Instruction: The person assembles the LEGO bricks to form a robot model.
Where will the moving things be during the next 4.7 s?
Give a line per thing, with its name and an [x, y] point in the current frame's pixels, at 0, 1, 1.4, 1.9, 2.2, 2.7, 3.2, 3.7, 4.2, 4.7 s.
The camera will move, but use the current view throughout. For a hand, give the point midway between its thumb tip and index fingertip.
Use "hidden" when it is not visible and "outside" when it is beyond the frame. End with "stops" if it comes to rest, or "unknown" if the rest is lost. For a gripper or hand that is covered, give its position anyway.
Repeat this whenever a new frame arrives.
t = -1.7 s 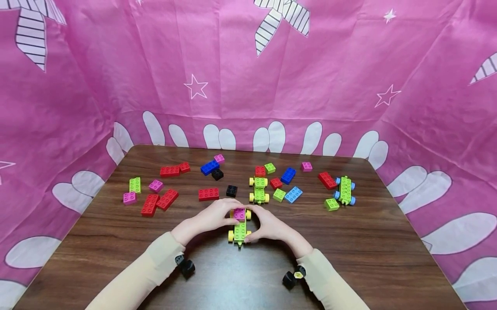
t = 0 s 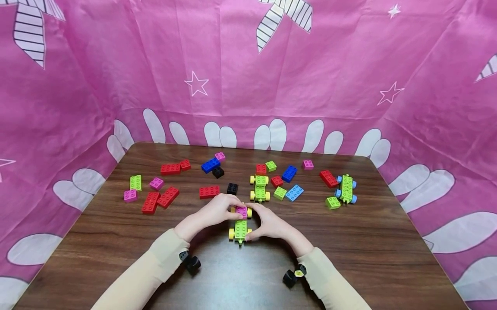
left hand: [249, 215] [249, 215] [249, 216] [249, 215] [248, 215] [229, 200] [186, 182] [155, 177] [144, 180] [141, 183]

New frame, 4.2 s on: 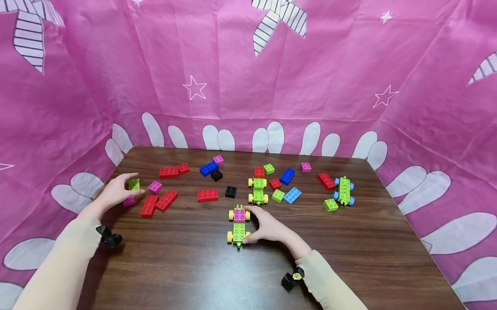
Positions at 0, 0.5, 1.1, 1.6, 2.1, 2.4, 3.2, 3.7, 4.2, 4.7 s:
long lime green brick: [134, 184] [134, 184] [139, 184] [140, 184] [143, 176] [150, 173] [202, 186] [224, 201] [237, 212] [240, 214]
left hand: [142, 183] [140, 186] [144, 186] [143, 185] [146, 177] [153, 173] [207, 187] [230, 203] [243, 214] [247, 217]

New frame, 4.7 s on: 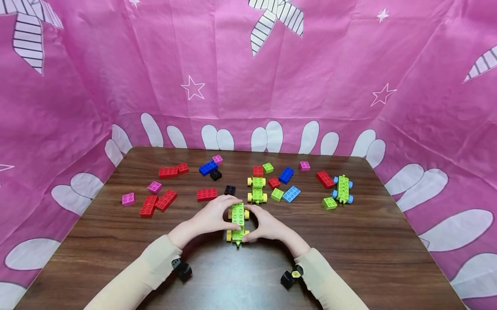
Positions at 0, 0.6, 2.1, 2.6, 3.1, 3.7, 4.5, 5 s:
left hand: [246, 216] [246, 215] [247, 214] [247, 215] [247, 215] [248, 215] [246, 214] [234, 202]

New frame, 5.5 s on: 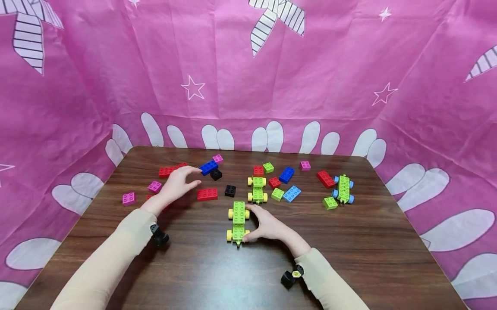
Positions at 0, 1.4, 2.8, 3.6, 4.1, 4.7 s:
small red square brick: [182, 165] [183, 167] [191, 168] [210, 180] [220, 188] [232, 197]
left hand: [203, 177] [189, 167] [195, 168] [214, 181] [225, 190] [238, 199]
right hand: [248, 223] [247, 223] [248, 223] [248, 222] [247, 214] [247, 213]

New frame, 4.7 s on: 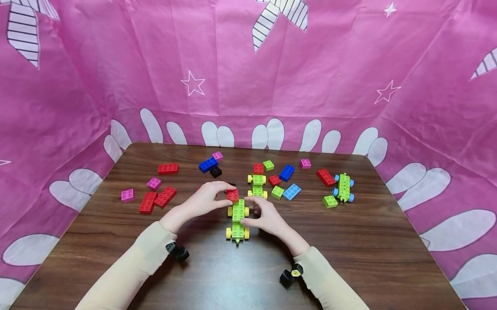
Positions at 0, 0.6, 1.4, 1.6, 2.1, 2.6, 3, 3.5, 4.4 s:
left hand: [238, 197] [243, 203] stops

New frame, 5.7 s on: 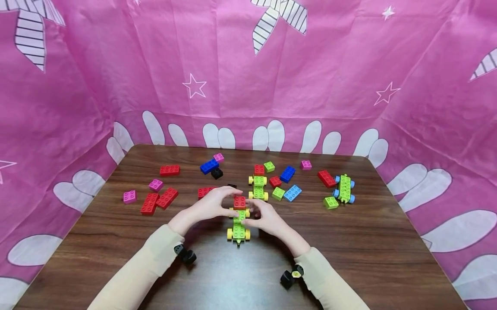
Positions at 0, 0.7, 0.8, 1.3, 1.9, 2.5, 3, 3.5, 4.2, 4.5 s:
green wheeled car base with yellow wheels: [239, 231] [239, 230] [239, 230] [234, 230] [219, 228] [218, 223] stops
long lime green brick: [240, 214] [239, 214] [239, 214] [234, 214] [219, 211] [219, 208] stops
small red square brick: [240, 202] [239, 202] [239, 202] [235, 202] [220, 200] [219, 196] stops
left hand: [245, 205] [242, 212] [241, 212] [237, 211] [221, 209] [221, 204] [222, 202] stops
right hand: [248, 213] [247, 211] [247, 211] [242, 212] [227, 209] [226, 205] [228, 203] [233, 202] [277, 189] [292, 189]

